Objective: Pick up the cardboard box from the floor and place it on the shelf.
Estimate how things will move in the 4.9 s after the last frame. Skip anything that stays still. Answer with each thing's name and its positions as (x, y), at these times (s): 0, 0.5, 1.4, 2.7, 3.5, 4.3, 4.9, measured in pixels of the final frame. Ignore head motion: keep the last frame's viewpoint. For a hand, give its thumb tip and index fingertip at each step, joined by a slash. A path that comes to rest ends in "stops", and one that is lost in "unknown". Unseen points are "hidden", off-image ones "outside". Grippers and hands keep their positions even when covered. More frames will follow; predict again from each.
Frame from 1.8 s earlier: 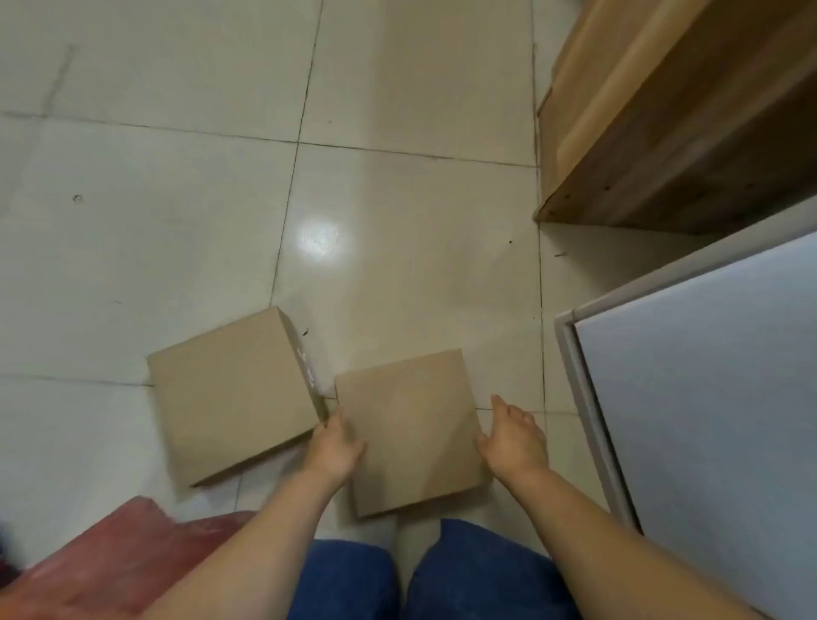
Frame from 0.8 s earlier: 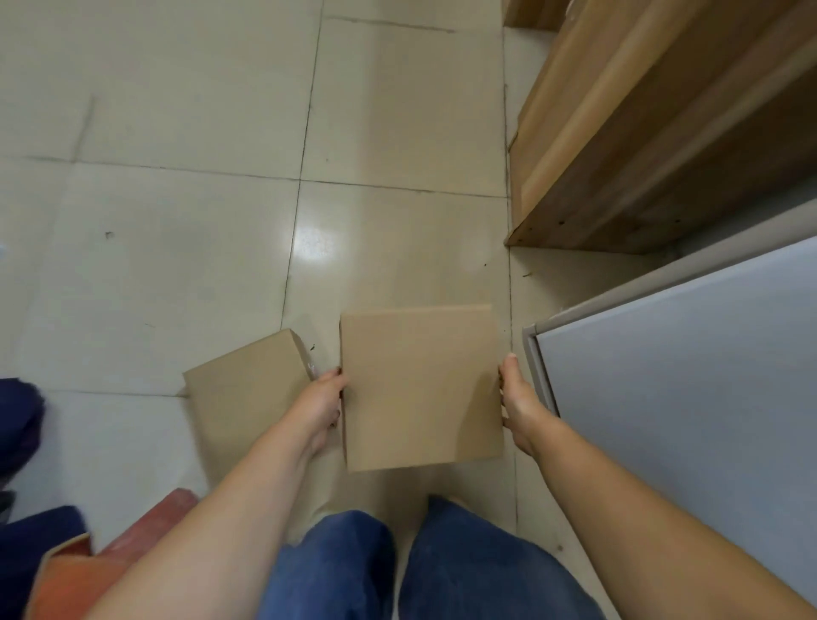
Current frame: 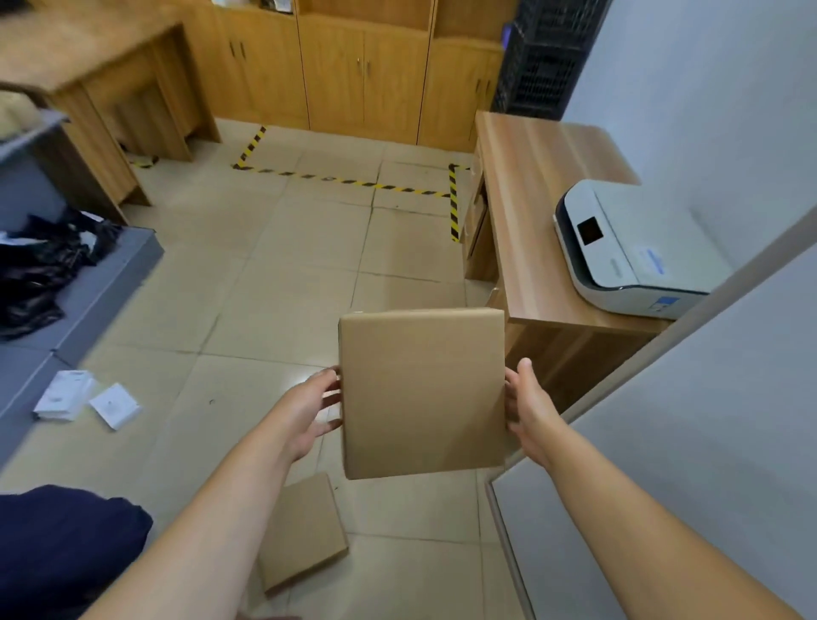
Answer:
cardboard box labeled 菏泽: (423, 392) (416, 337) (350, 315) (394, 172) (458, 109) (377, 25) outside
left hand: (334, 372)/(352, 371) (283, 317)/(313, 332) (239, 326)/(275, 279) (373, 256)/(338, 238) (405, 138)/(378, 125) (346, 66)/(336, 37) (367, 25)/outside
right hand: (524, 361)/(498, 370) (540, 320)/(509, 338) (481, 310)/(454, 337) (406, 284)/(426, 264) (513, 151)/(531, 120) (419, 66)/(431, 41) (423, 25)/(432, 8)

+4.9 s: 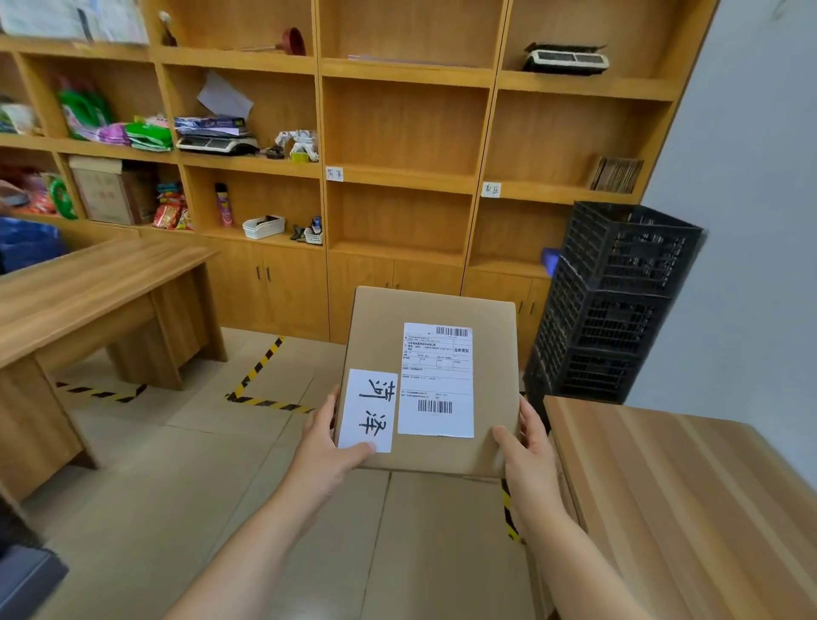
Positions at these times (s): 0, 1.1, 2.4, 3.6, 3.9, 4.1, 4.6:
cardboard box labeled 菏泽: (430, 381) (369, 244) (345, 182) (351, 138) (349, 136) (349, 138) (349, 149)
left hand: (374, 447)/(344, 384) (345, 265)/(337, 245) (331, 197)/(327, 182) (341, 157)/(337, 140) (340, 155)/(335, 138) (339, 154)/(338, 140) (338, 158)/(339, 145)
right hand: (495, 430)/(511, 391) (394, 264)/(406, 253) (361, 197)/(364, 184) (358, 161)/(362, 144) (356, 157)/(361, 139) (355, 157)/(361, 141) (358, 156)/(362, 147)

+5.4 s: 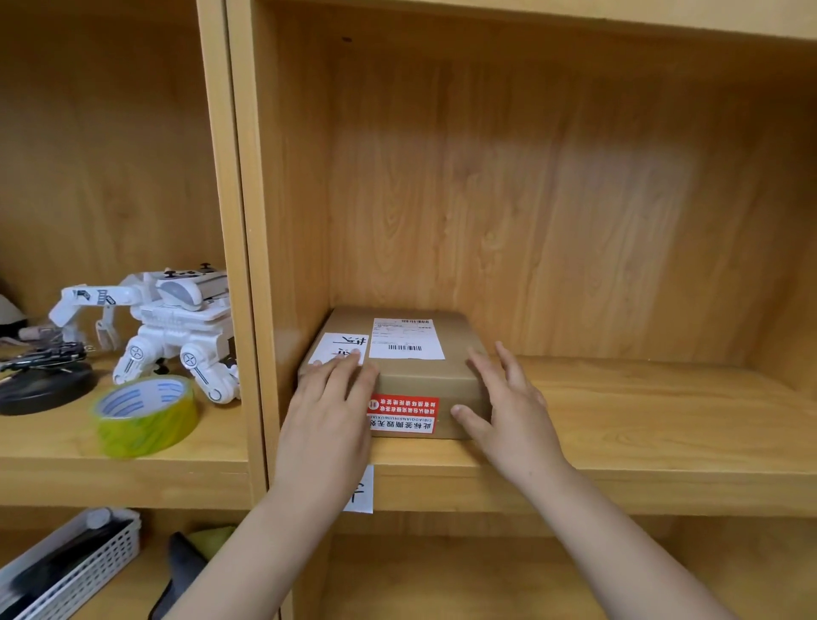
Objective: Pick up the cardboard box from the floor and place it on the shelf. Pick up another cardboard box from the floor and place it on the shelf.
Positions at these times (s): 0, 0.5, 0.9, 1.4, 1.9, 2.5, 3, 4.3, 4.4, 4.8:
left hand: (361, 426)/(367, 374) (502, 469)/(511, 437) outside/(740, 594) outside unknown
right hand: (454, 407)/(469, 349) (543, 478)/(562, 417) outside unknown

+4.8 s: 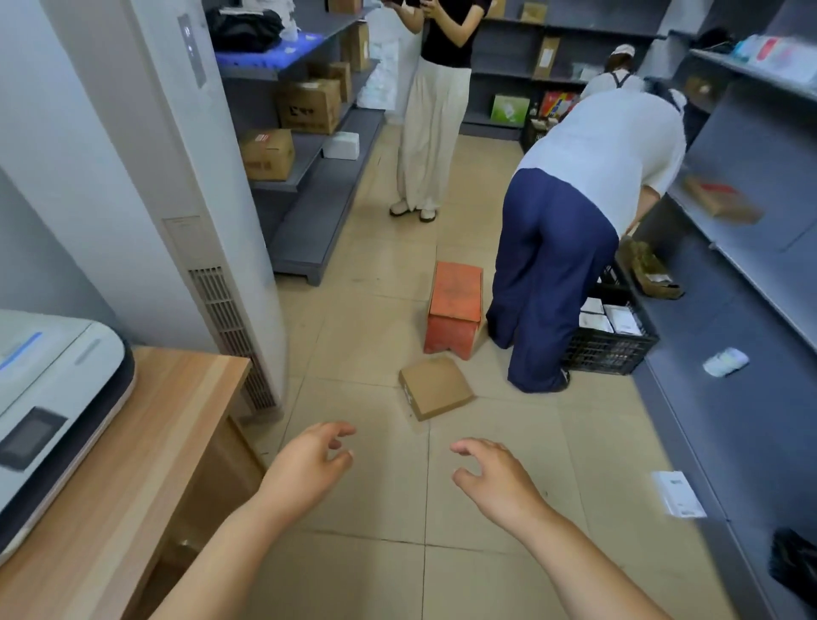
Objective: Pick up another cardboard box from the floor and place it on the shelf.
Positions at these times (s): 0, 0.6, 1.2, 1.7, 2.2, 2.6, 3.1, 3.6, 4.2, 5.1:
cardboard box labeled 枣庄: (435, 387) (435, 387) (435, 387) (435, 387) (435, 387) (431, 386) (414, 352) (360, 293) (323, 249) (294, 187)
left hand: (350, 449)/(357, 426) (398, 304)/(401, 296) (418, 277)/(416, 272) (424, 326)/(416, 318) (414, 378)/(403, 374) (414, 386)/(411, 385) (394, 348)/(386, 340) (330, 291)/(318, 282) (275, 245)/(264, 231) (224, 153)/(220, 173)
right hand: (457, 468)/(449, 442) (468, 318)/(465, 302) (474, 288)/(471, 280) (468, 327)/(461, 321) (451, 374)/(445, 364) (443, 379)/(449, 365) (431, 345)/(434, 340) (377, 288)/(391, 273) (354, 240)/(368, 222) (364, 138)/(352, 165)

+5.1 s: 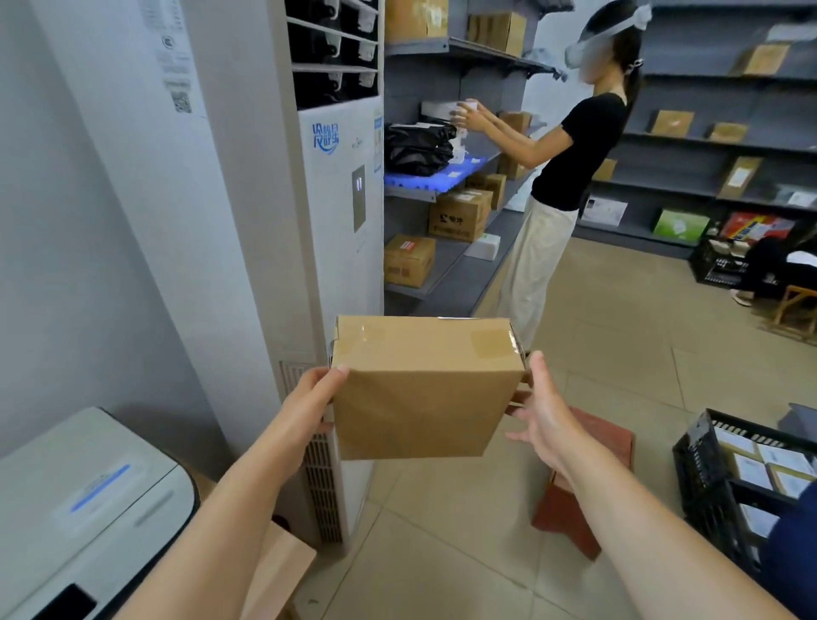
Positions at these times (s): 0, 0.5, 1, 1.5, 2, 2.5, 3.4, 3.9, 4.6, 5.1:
cardboard box labeled 枣庄: (425, 386) (428, 415) (421, 376) (432, 366) (454, 374) (481, 346) (129, 538) outside hidden hidden
left hand: (348, 362)/(341, 365) (357, 431)/(349, 380) (352, 414)/(335, 364) (355, 404)/(322, 343) (391, 356)/(390, 341) (431, 348)/(405, 334) outside unknown
right hand: (535, 349)/(507, 364) (517, 368)/(491, 388) (495, 415)/(494, 398) (509, 394)/(506, 376) (547, 356)/(528, 329) (541, 307)/(509, 294) (266, 434)/(228, 395) outside unknown

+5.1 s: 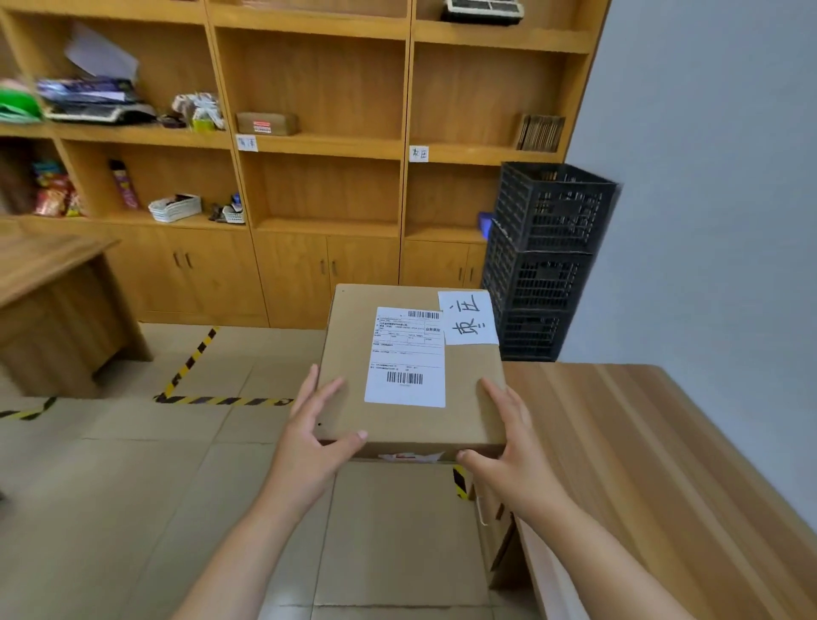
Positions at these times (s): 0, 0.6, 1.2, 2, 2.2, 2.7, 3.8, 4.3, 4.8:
cardboard box labeled 枣庄: (412, 372) (362, 271) (405, 208) (427, 169) (434, 165) (447, 144) (436, 127) stops
left hand: (366, 430)/(348, 376) (331, 305)/(322, 271) (386, 234)/(378, 208) (412, 188)/(408, 168) (420, 182)/(416, 164) (435, 161)/(431, 146) (425, 136)/(426, 125) stops
right hand: (456, 453)/(482, 376) (391, 318)/(407, 272) (427, 240)/(436, 210) (440, 193)/(448, 169) (447, 187)/(455, 167) (458, 164)/(464, 144) (447, 139)/(451, 126) stops

